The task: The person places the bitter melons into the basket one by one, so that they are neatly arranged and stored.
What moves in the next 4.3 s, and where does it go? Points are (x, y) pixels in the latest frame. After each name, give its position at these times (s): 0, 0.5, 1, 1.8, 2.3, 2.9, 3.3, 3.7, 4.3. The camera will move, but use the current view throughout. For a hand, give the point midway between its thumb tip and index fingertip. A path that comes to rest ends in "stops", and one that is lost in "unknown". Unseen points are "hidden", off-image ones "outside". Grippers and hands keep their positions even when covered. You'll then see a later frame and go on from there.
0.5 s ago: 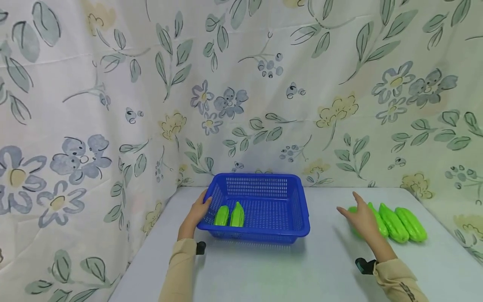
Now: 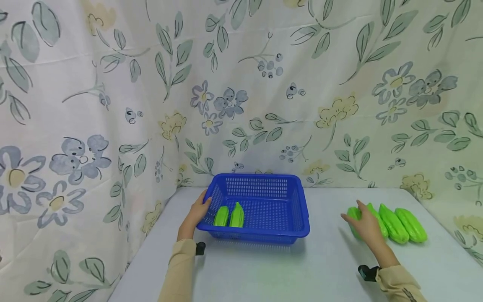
green bitter melon: (355, 220) (356, 221) (354, 220) (351, 218) (350, 213) (346, 202) (339, 194) (332, 186) (320, 180)
right hand: (352, 209) (354, 211) (353, 211) (354, 214) (352, 209) (348, 197) (342, 189) (334, 181) (322, 175)

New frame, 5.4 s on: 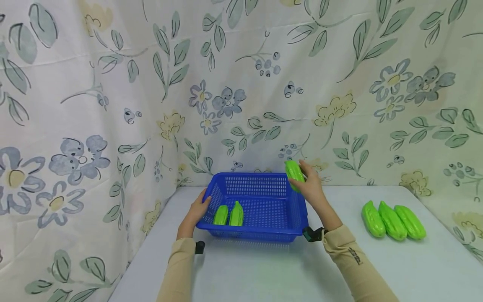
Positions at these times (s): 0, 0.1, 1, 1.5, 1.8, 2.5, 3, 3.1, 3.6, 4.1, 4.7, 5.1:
green bitter melon: (295, 176) (293, 175) (275, 177) (267, 178) (261, 179) (254, 181) (251, 183) (251, 183) (248, 189) (248, 197) (249, 204) (249, 209)
right hand: (296, 170) (294, 170) (275, 170) (267, 172) (261, 173) (254, 174) (251, 177) (250, 177) (246, 183) (244, 190) (243, 198) (241, 204)

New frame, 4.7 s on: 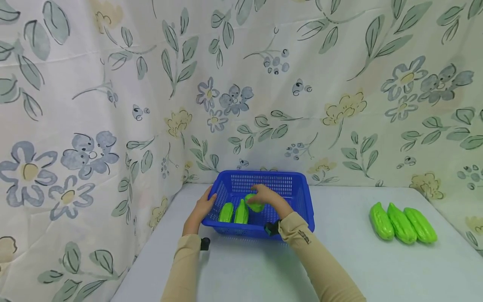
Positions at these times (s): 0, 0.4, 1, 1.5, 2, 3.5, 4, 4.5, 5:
green bitter melon: (254, 202) (254, 208) (251, 213) stops
right hand: (248, 196) (246, 202) (245, 201) (248, 202) (248, 204) (270, 190) (284, 186) (303, 185) (321, 186)

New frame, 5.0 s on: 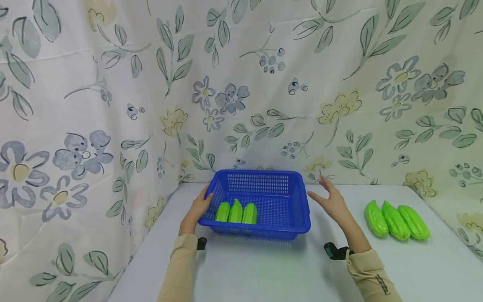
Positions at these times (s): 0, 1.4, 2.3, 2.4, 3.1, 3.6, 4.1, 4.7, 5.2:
green bitter melon: (376, 219) (376, 219) (376, 219) (376, 219) (372, 216) (372, 215) (365, 215) (363, 211) (359, 202)
right hand: (317, 185) (361, 197) (374, 205) (375, 206) (375, 206) (377, 209) (371, 211) (370, 207) (364, 198)

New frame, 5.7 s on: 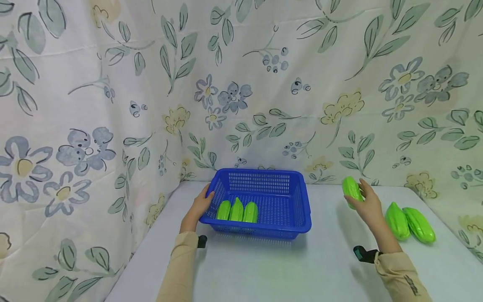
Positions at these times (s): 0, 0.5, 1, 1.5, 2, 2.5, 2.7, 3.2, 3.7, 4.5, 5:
green bitter melon: (352, 192) (341, 185) (328, 180) (313, 175) (298, 173) (288, 173) (285, 174) (279, 176) (276, 179) (272, 184) (270, 188)
right hand: (356, 188) (344, 181) (332, 176) (316, 171) (300, 169) (290, 169) (287, 169) (280, 171) (277, 174) (272, 179) (270, 181)

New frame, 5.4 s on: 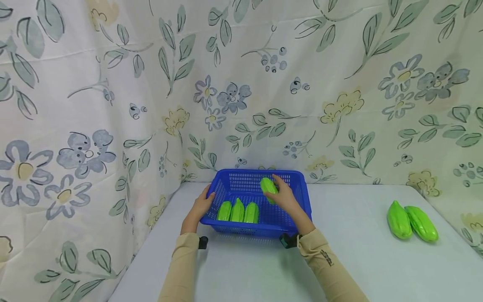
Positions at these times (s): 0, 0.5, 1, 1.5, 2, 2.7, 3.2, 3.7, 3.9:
green bitter melon: (269, 190) (267, 194) (267, 199) (267, 203) (267, 206) (266, 215) stops
right hand: (269, 184) (268, 188) (265, 192) (263, 198) (261, 201) (258, 201) (258, 201) (265, 199) (269, 195)

